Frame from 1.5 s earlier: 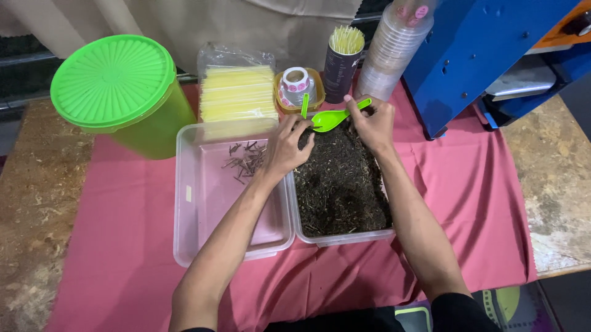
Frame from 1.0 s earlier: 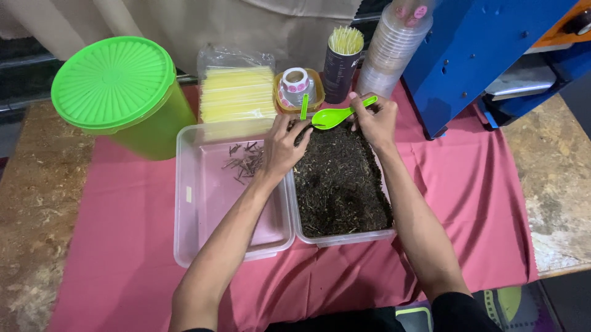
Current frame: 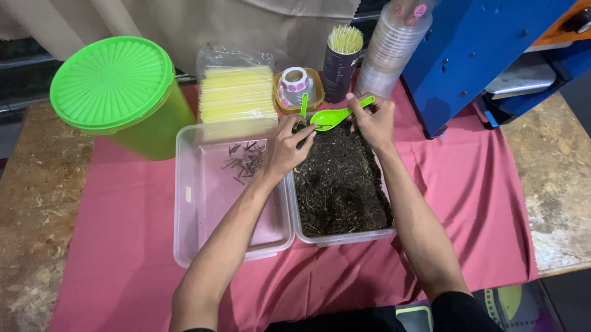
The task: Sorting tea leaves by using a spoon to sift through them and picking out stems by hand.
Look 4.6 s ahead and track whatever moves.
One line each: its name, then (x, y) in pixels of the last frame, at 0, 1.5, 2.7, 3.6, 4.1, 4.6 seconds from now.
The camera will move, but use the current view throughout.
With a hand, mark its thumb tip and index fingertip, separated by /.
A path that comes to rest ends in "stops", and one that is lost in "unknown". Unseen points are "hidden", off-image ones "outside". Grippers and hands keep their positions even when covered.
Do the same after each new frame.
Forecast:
green plastic spoon: (337, 115) (336, 118) (335, 117) (340, 119) (366, 112) (371, 104)
small bunch of picked tea stems: (313, 127) (311, 130) (255, 145) (252, 144) hidden hidden
left hand: (313, 132)/(316, 127) (313, 133)/(312, 132) (257, 144)/(258, 142) (256, 146)/(259, 145) (318, 125)/(323, 121) (315, 130)/(319, 127)
right hand: (349, 96)/(348, 106) (348, 99)/(349, 107) (343, 100)/(346, 110) (351, 95)/(350, 111) (371, 88)/(376, 98) (367, 89)/(376, 100)

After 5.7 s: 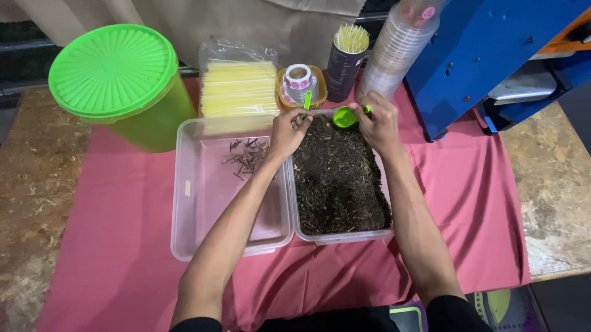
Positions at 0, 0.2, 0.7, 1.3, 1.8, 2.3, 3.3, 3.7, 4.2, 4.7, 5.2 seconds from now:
green plastic spoon: (350, 114) (374, 97) (358, 151) (350, 133) (358, 161) (351, 211) (340, 169) (344, 145) (318, 201) (343, 174) (343, 148)
right hand: (349, 103)/(358, 113) (364, 94)/(374, 105) (345, 122)/(353, 133) (349, 97)/(359, 122) (340, 144)/(370, 154) (332, 195)/(354, 203) (334, 167)/(340, 166) (340, 135)/(347, 141) (311, 199)/(319, 204) (338, 166)/(345, 172) (340, 134)/(345, 144)

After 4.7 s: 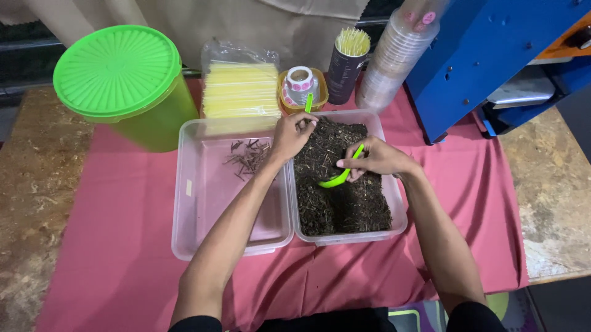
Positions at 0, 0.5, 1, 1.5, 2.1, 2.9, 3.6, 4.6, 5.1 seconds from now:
green plastic spoon: (344, 173) (344, 148) (338, 118) (350, 115) (362, 138) (375, 144) (351, 134) (353, 134) (337, 156)
left hand: (314, 126)/(318, 122) (315, 127)/(320, 123) (313, 123)/(317, 120) (312, 126)/(318, 121) (317, 131)/(322, 126) (319, 134)/(322, 130) (315, 130)/(323, 126) (313, 128)/(313, 131) (299, 121)/(307, 120)
right hand: (339, 166)/(345, 172) (341, 134)/(346, 144) (338, 91)/(344, 107) (353, 93)/(355, 107) (369, 127)/(365, 134) (382, 126)/(382, 140) (358, 121)/(354, 130) (359, 121)/(357, 130) (332, 140)/(338, 151)

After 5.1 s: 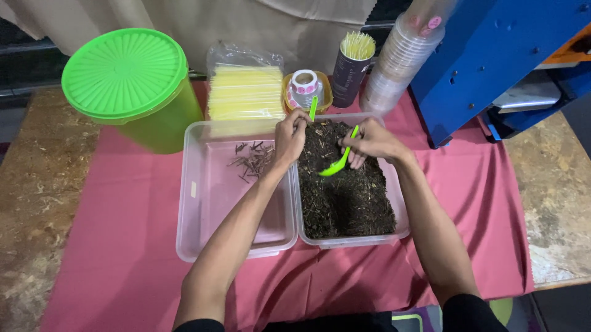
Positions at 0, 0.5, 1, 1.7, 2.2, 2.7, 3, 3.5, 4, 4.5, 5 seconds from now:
green plastic spoon: (342, 160) (352, 135) (360, 115) (341, 126) (338, 133) (346, 122) (351, 114) stops
left hand: (304, 124)/(312, 124) (310, 126)/(316, 128) (311, 127)/(318, 132) (311, 125)/(317, 129) (311, 126)/(317, 130) (309, 126)/(316, 126) (315, 126)/(318, 126) (320, 128)/(319, 127) (321, 131)/(318, 132) stops
right hand: (337, 143)/(343, 154) (357, 118)/(356, 128) (363, 108)/(361, 107) (343, 124)/(342, 124) (332, 120)/(338, 132) (354, 102)/(350, 116) (367, 96)/(358, 109) stops

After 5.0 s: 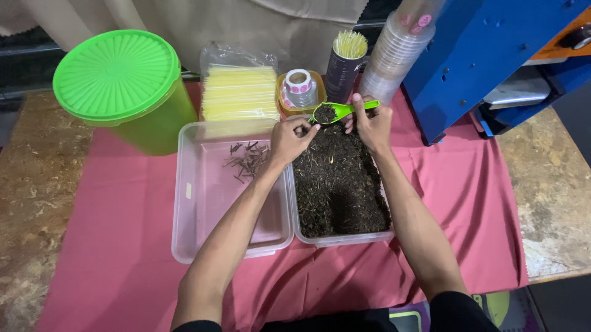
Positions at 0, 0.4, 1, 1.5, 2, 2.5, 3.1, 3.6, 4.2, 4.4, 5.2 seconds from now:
left hand: (317, 130)/(312, 133) (317, 130)/(312, 133) (317, 130)/(311, 133) (318, 131)/(312, 133) (316, 129)/(312, 133) (317, 132)/(313, 135) (317, 130)/(319, 121) (320, 133)/(323, 121) (318, 128)/(320, 117) (315, 128)/(321, 119) (315, 130)/(318, 122)
right hand: (356, 96)/(348, 106) (353, 97)/(347, 106) (352, 99)/(346, 109) (351, 100)/(345, 109) (348, 101)/(344, 112) stops

